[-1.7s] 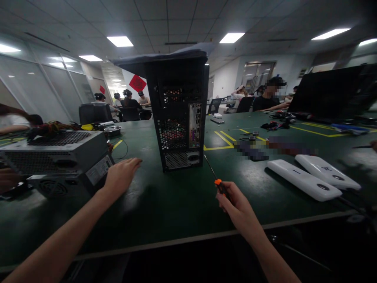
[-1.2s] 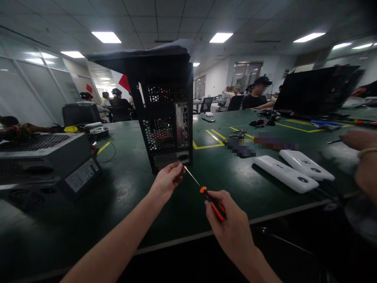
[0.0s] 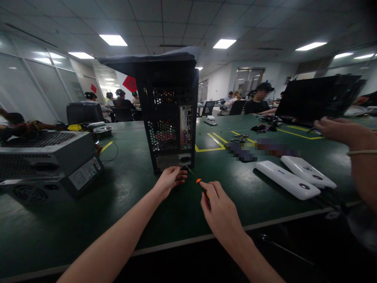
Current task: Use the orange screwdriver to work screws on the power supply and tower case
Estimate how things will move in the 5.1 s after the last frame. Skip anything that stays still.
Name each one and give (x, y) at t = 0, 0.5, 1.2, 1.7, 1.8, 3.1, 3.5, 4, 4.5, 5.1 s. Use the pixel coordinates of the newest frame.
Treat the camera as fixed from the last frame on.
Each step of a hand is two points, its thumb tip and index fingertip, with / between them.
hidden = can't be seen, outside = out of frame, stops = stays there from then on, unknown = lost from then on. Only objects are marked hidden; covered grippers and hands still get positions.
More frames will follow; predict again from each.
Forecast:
orange and black screwdriver: (199, 182) (193, 173) (194, 181) (193, 182) (193, 183) (196, 182) (194, 183) (194, 180) (191, 174) (189, 173)
right hand: (205, 194)/(199, 185) (198, 185)/(194, 176) (200, 192)/(194, 183) (200, 193)/(194, 184) (200, 194)/(194, 185) (201, 193)/(197, 185) (201, 194)/(195, 186) (198, 191)/(195, 184) (196, 184)/(192, 178) (194, 182)/(191, 177)

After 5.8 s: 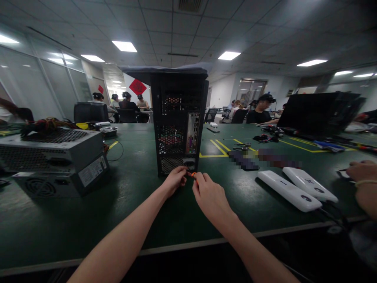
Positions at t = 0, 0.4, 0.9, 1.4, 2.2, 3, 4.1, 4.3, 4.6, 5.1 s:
orange and black screwdriver: (194, 175) (194, 175) (193, 175) (195, 171) (204, 173) (207, 184) (203, 186) (203, 186) (198, 185) (197, 179)
left hand: (188, 170)/(189, 169) (188, 170)/(190, 169) (188, 170)/(190, 170) (187, 170)/(190, 169) (187, 178)/(189, 177) (185, 180)/(186, 181) (185, 168)/(186, 171) (186, 169)/(186, 171) (186, 169)/(186, 171) (188, 172)/(189, 170)
right hand: (197, 181)/(195, 179) (199, 181)/(196, 178) (198, 183)/(195, 179) (201, 184)/(195, 179) (213, 182)/(210, 179) (217, 197)/(213, 192) (212, 203)/(206, 195) (212, 203)/(206, 194) (206, 202)/(197, 193) (203, 194)/(197, 187)

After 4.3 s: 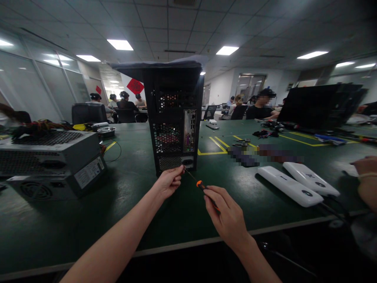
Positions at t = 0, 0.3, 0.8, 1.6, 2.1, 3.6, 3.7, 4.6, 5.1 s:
orange and black screwdriver: (200, 184) (196, 184) (194, 177) (193, 176) (193, 176) (192, 174) stops
right hand: (210, 201)/(203, 193) (203, 201)/(195, 192) (201, 192)/(195, 185) (200, 190)/(193, 184) (200, 190)/(193, 184) (197, 188)/(193, 185) (197, 188)/(193, 184) (192, 191)/(189, 186) (193, 188)/(190, 181)

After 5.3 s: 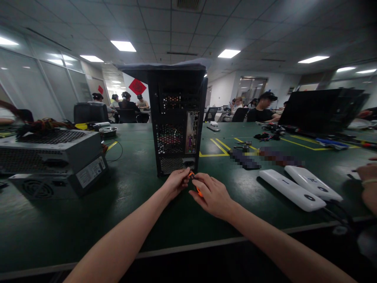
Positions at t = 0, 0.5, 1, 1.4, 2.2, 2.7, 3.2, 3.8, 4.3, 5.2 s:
right hand: (194, 192)/(192, 183) (191, 197)/(187, 189) (195, 195)/(192, 188) (201, 184)/(201, 181) (198, 190)/(195, 188) (194, 196)/(194, 197) (198, 192)/(196, 192) (201, 196)/(197, 197) (192, 192)/(190, 183) (194, 190)/(192, 187)

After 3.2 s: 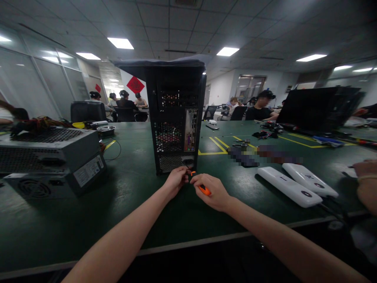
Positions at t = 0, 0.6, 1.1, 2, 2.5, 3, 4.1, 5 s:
right hand: (197, 189)/(195, 190) (200, 194)/(196, 194) (191, 189)/(189, 180) (193, 187)/(191, 185) (191, 191)/(188, 180) (189, 193)/(187, 191) (193, 186)/(193, 186) (195, 183)/(194, 180)

